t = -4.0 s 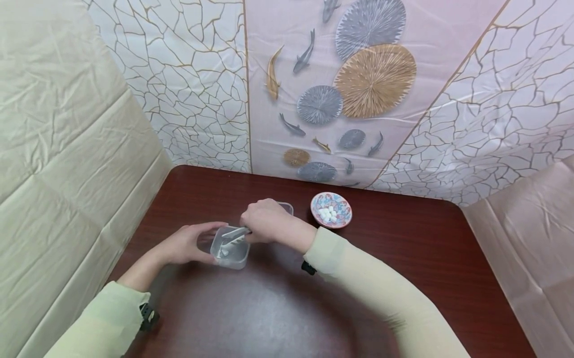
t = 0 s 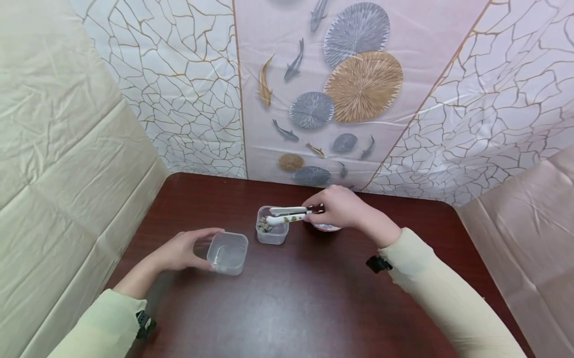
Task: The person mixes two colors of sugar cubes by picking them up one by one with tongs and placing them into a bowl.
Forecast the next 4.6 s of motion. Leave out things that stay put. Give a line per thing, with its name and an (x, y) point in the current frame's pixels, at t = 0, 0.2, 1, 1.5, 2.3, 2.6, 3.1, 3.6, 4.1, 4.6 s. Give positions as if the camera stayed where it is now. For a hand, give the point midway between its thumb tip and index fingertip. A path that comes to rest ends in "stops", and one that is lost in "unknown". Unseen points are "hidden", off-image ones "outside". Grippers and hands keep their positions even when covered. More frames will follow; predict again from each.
small white patterned tongs: (291, 214) (272, 224) (236, 251) (234, 251) (234, 242) (234, 247) (234, 242) (254, 232) (295, 215) (336, 207)
white sugar cube: hidden hidden hidden hidden (222, 258) (222, 257) (220, 249) (235, 237) (274, 216) (317, 206)
right hand: (310, 213) (293, 222) (261, 245) (256, 246) (257, 239) (254, 242) (256, 239) (278, 229) (319, 215) (354, 207)

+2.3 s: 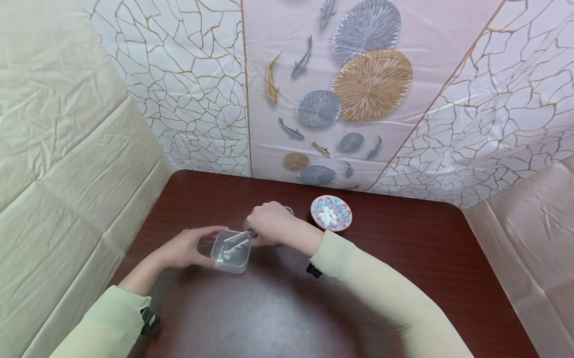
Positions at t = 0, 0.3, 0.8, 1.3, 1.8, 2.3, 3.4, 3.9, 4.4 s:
small white patterned tongs: (238, 241) (238, 245) (238, 241) (258, 231) (300, 215) (341, 207) (340, 214) (289, 223) (255, 240)
white sugar cube: (226, 257) (226, 255) (224, 248) (239, 235) (279, 216) (322, 206) (322, 216) hidden hidden
right hand: (261, 238) (258, 241) (260, 238) (283, 229) (324, 215) (359, 208) (358, 213) (311, 222) (278, 237)

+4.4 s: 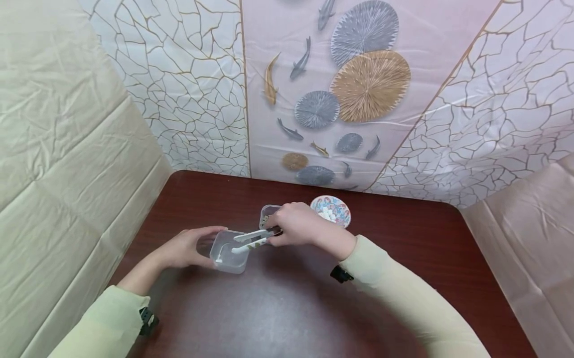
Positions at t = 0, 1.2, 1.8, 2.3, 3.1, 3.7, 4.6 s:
small white patterned tongs: (254, 240) (234, 249) (231, 251) (232, 247) (255, 231) (293, 218) (347, 208)
white sugar cube: (219, 261) (219, 261) (219, 261) (222, 254) (237, 236) (272, 221) (330, 208)
right hand: (277, 237) (256, 245) (249, 246) (252, 242) (278, 228) (314, 218) (364, 208)

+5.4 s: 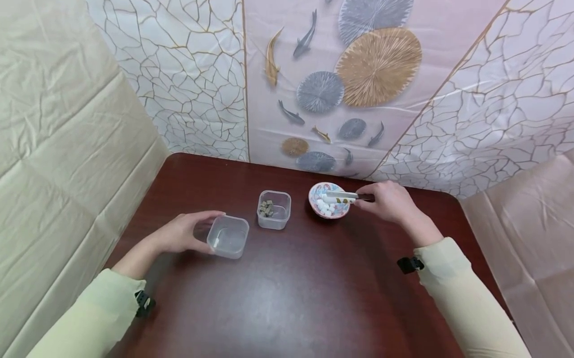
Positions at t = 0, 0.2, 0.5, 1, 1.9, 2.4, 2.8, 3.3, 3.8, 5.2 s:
small white patterned tongs: (342, 197) (341, 197) (340, 196) (343, 192) (315, 194) (298, 200) (289, 202) (285, 201) (282, 204) (278, 208)
left hand: (227, 232) (227, 233) (227, 232) (226, 231) (245, 209) (267, 202) (271, 203) stops
right hand: (361, 199) (358, 199) (357, 197) (360, 193) (335, 194) (318, 200) (308, 201) (305, 202) (303, 204) (302, 208)

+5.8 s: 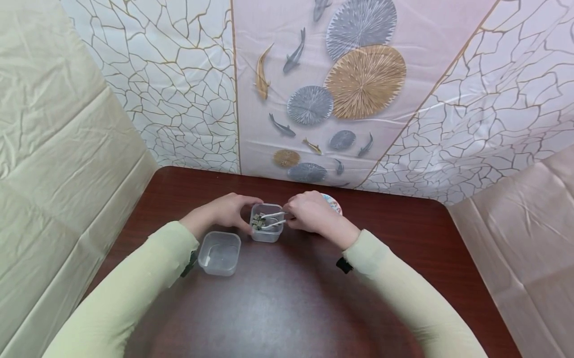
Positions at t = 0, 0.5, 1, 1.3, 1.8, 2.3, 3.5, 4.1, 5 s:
small white patterned tongs: (274, 219) (273, 219) (275, 220) (274, 219) (275, 218) (278, 213) (327, 205) (335, 206) (315, 201)
brown sugar cube: hidden hidden hidden hidden (264, 223) (262, 217) (307, 206) (318, 207) hidden
right hand: (297, 218) (296, 218) (296, 218) (295, 217) (295, 217) (299, 213) (348, 205) (354, 207) (333, 202)

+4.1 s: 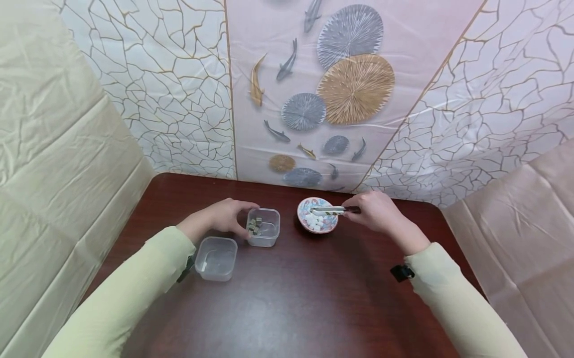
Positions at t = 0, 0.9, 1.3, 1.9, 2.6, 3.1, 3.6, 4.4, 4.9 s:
small white patterned tongs: (330, 210) (310, 205) (287, 216) (269, 223) (268, 222) (280, 218) (308, 208) (332, 206) (331, 204)
brown sugar cube: hidden hidden hidden hidden (254, 227) (260, 222) (289, 209) (316, 206) hidden
right hand: (348, 210) (328, 205) (307, 216) (292, 220) (291, 220) (300, 217) (329, 206) (349, 207) (348, 205)

